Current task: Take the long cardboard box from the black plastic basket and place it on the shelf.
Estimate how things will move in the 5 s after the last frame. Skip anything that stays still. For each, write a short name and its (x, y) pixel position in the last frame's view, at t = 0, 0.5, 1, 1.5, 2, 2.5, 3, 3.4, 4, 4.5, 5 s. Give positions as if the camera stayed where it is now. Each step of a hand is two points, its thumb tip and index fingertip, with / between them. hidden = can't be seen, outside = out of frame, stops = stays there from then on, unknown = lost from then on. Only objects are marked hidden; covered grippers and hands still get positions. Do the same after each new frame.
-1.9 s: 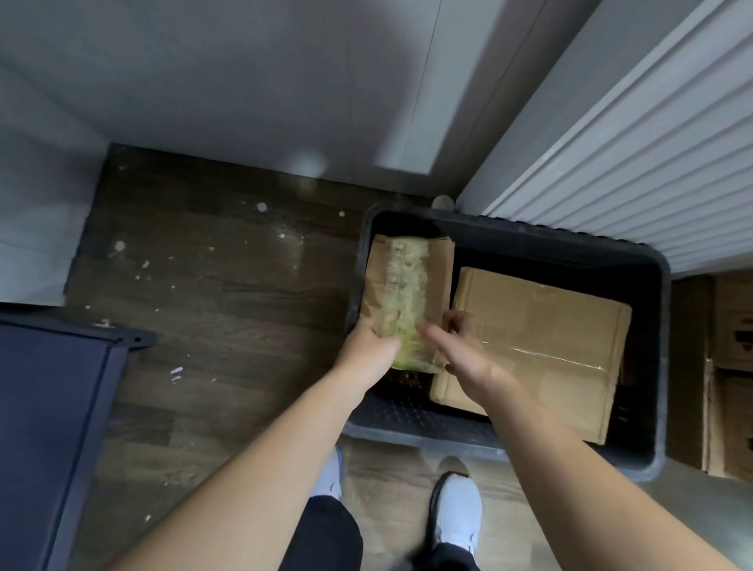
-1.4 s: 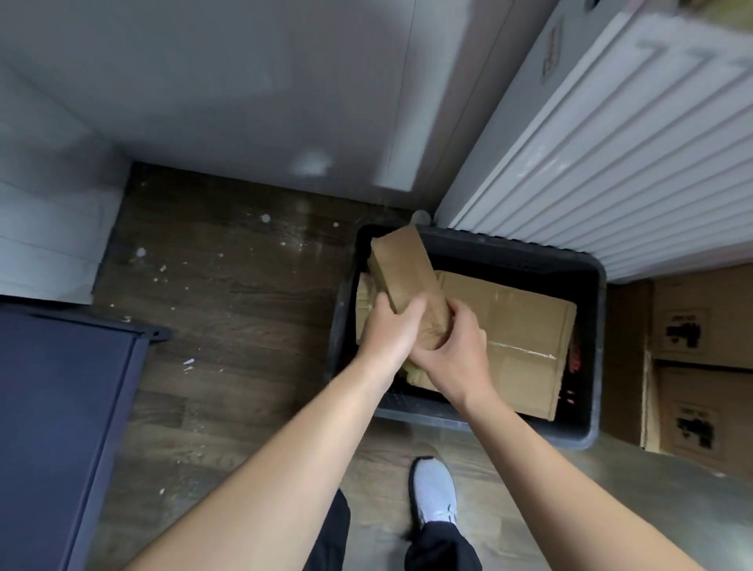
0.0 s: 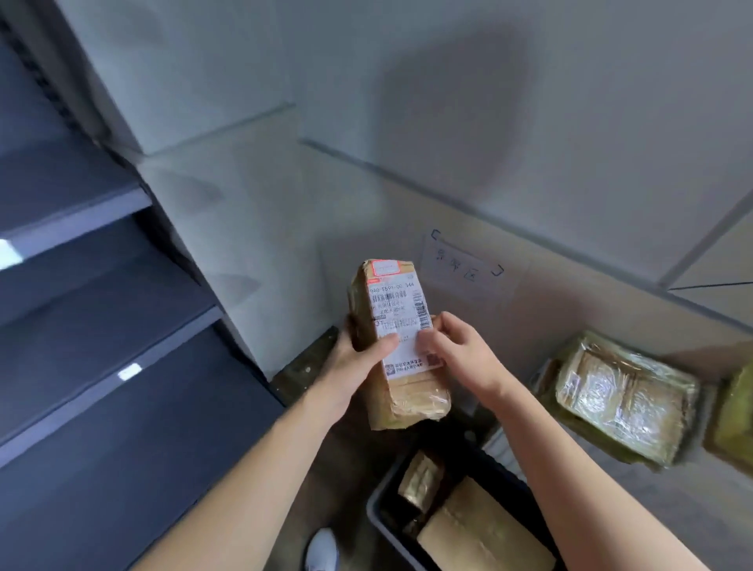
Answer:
long taped cardboard box: (398, 344) (200, 366) outside outside hidden outside outside outside outside outside hidden
left hand: (404, 338)/(378, 312) (197, 371)/(159, 304) outside unknown
right hand: (422, 337)/(431, 343) (158, 271)/(142, 243) outside unknown

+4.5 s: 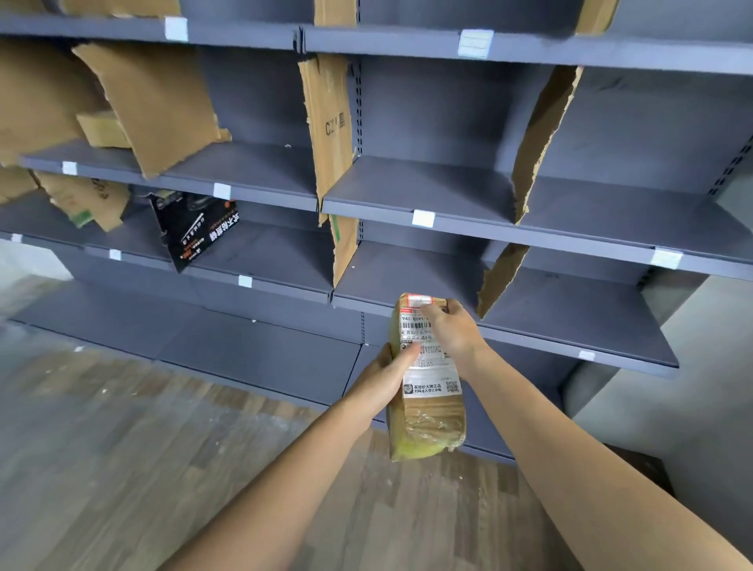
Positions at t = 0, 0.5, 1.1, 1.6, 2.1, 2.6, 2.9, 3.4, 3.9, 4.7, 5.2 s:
long taped cardboard box: (427, 374) (226, 355) (131, 331) (160, 285) (176, 268) (121, 263) (77, 258) (24, 249) (58, 221) (95, 211) (116, 205)
left hand: (425, 341)/(423, 349) (224, 335)/(244, 334) (126, 325)/(153, 318) (160, 281)/(184, 282) (181, 271)/(199, 270) (132, 269)/(154, 270) (90, 264)/(110, 264) (39, 258)/(58, 253) (74, 229)/(88, 229) (98, 226)/(109, 221) (113, 218)/(130, 215)
right hand: (423, 302)/(427, 307) (252, 289)/(265, 292) (176, 272)/(201, 275) (202, 244)/(218, 250) (216, 236)/(230, 245) (171, 234)/(190, 244) (127, 229)/(148, 240) (48, 232)/(85, 238) (74, 223)/(96, 218) (109, 224)/(128, 219) (133, 227)/(138, 217)

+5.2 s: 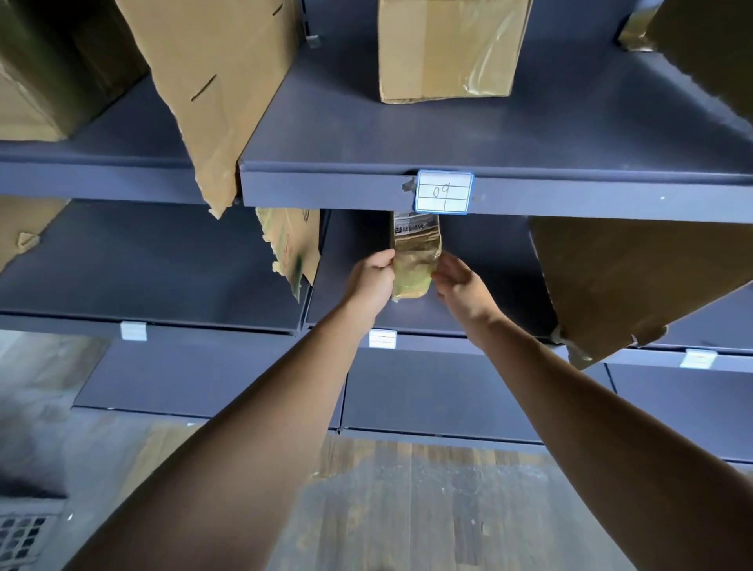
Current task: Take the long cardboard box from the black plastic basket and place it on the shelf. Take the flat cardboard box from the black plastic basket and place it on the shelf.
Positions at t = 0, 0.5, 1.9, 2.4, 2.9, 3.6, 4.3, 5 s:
left hand: (390, 274)/(404, 257) (461, 377)/(475, 357) unknown
right hand: (437, 286)/(425, 257) (519, 368)/(515, 333) unknown

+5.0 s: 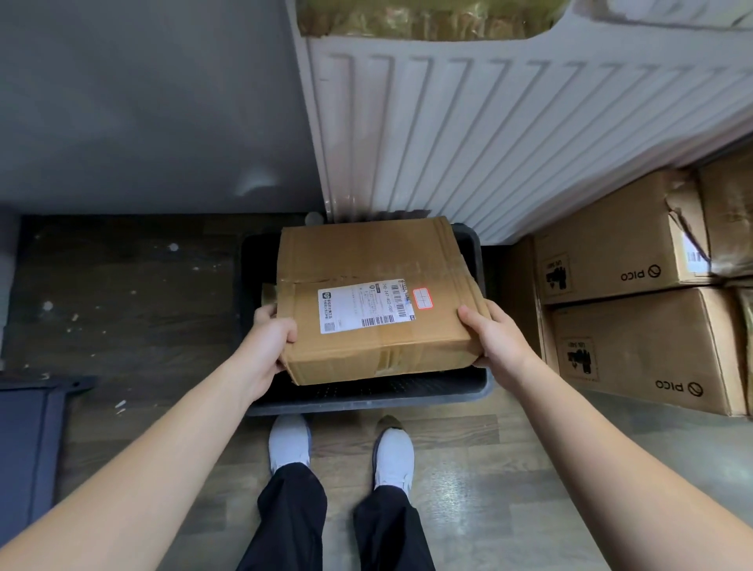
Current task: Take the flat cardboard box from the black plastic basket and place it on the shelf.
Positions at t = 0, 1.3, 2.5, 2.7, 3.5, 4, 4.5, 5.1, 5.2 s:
flat wide cardboard box: (376, 301) (239, 342) hidden hidden hidden hidden hidden hidden hidden
left hand: (291, 339)/(285, 307) (187, 290)/(173, 260) unknown
right hand: (459, 306)/(461, 300) (308, 256)/(311, 245) unknown

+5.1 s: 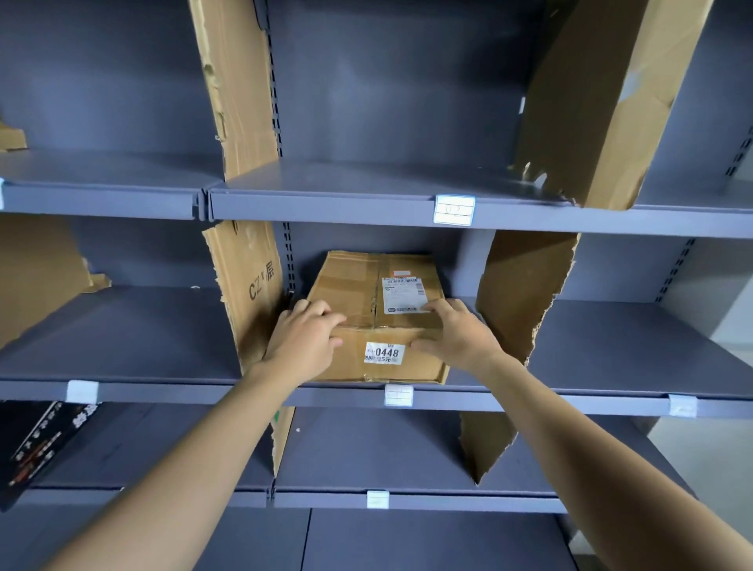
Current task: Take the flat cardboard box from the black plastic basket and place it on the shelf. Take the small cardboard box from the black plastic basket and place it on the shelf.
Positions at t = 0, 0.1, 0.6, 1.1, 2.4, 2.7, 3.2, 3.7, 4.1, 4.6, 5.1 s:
left hand: (340, 332)/(346, 306) (324, 328)/(346, 302) (386, 349)/(407, 340) (710, 529)/(745, 521) outside outside outside outside outside outside outside
right hand: (410, 341)/(421, 304) (417, 335)/(426, 303) (446, 344)/(451, 316) outside outside outside outside outside outside outside outside

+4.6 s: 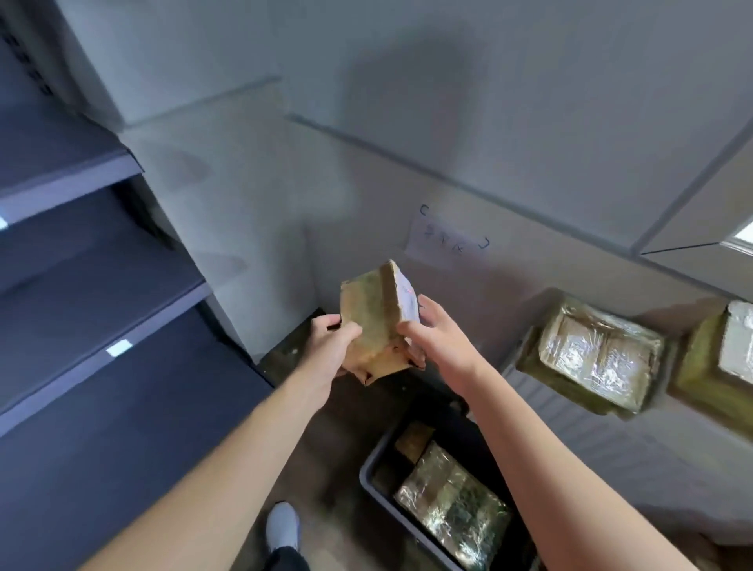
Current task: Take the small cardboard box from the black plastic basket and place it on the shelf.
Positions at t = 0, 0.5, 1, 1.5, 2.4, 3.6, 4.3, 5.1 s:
small taped cardboard box: (379, 321) (296, 280) (96, 261) outside hidden hidden hidden hidden
left hand: (359, 326)/(354, 320) (256, 302)/(259, 291) outside outside unknown
right hand: (396, 329)/(404, 318) (305, 262)/(314, 240) outside outside unknown

